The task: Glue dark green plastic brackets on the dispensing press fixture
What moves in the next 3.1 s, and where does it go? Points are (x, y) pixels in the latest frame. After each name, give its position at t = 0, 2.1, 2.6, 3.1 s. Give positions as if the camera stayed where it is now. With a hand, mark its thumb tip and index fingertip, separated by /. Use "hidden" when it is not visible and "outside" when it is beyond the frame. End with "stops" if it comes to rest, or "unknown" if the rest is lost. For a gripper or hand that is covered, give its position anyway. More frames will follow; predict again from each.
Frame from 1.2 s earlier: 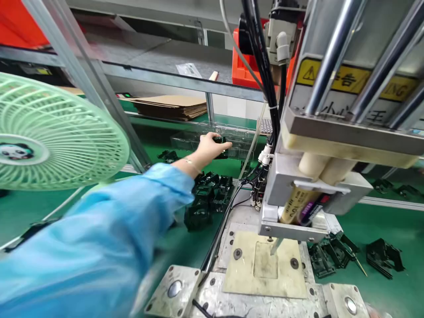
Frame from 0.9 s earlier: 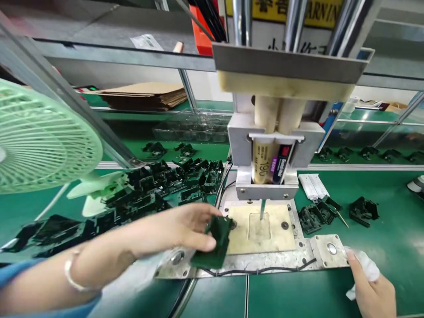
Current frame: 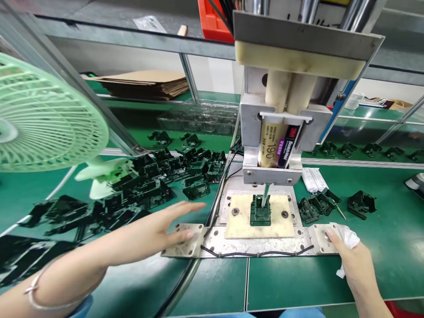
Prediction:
left hand: (200, 225)/(207, 204) (202, 222)/(202, 226) (197, 228)/(202, 227) (189, 225)/(194, 228)

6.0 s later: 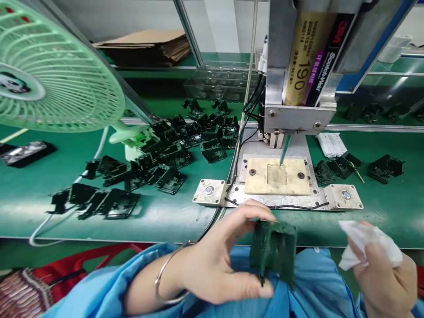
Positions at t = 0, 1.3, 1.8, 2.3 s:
dark green plastic bracket: (221, 107) (221, 107) (226, 126) (235, 160)

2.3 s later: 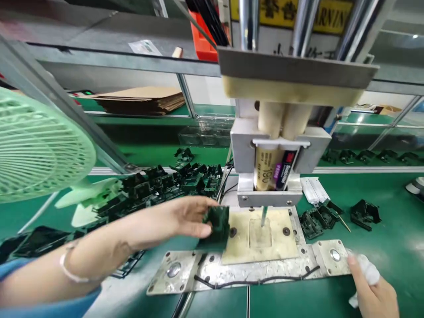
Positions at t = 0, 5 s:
dark green plastic bracket: (216, 227) (263, 232)
left hand: (216, 228)/(222, 207) (191, 252)/(196, 247)

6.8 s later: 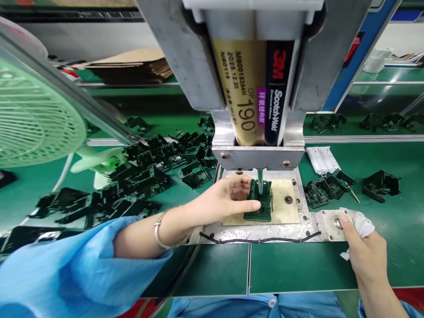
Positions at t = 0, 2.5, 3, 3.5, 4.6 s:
dark green plastic bracket: (207, 123) hidden hidden (217, 203) (260, 199)
white wiping cloth: (361, 228) hidden hidden (370, 241) (358, 225)

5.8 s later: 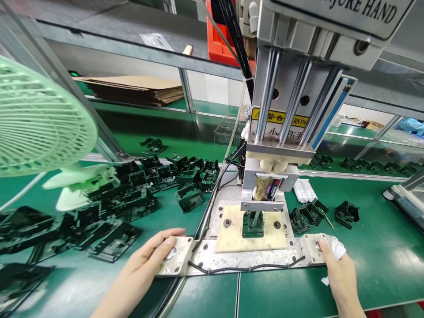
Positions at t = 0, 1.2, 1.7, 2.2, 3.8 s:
dark green plastic bracket: (253, 224) (253, 224) (253, 224) (253, 224) outside
white wiping cloth: (336, 251) (340, 252) (342, 252) (342, 251) (348, 259)
left hand: (177, 236)/(182, 232) (179, 237)/(182, 234) (180, 237)/(182, 234) (180, 238)/(182, 234) (243, 274)/outside
right hand: (319, 237)/(319, 243) (321, 240)/(323, 242) (322, 239)/(326, 241) (322, 239)/(326, 241) (329, 251)/(333, 247)

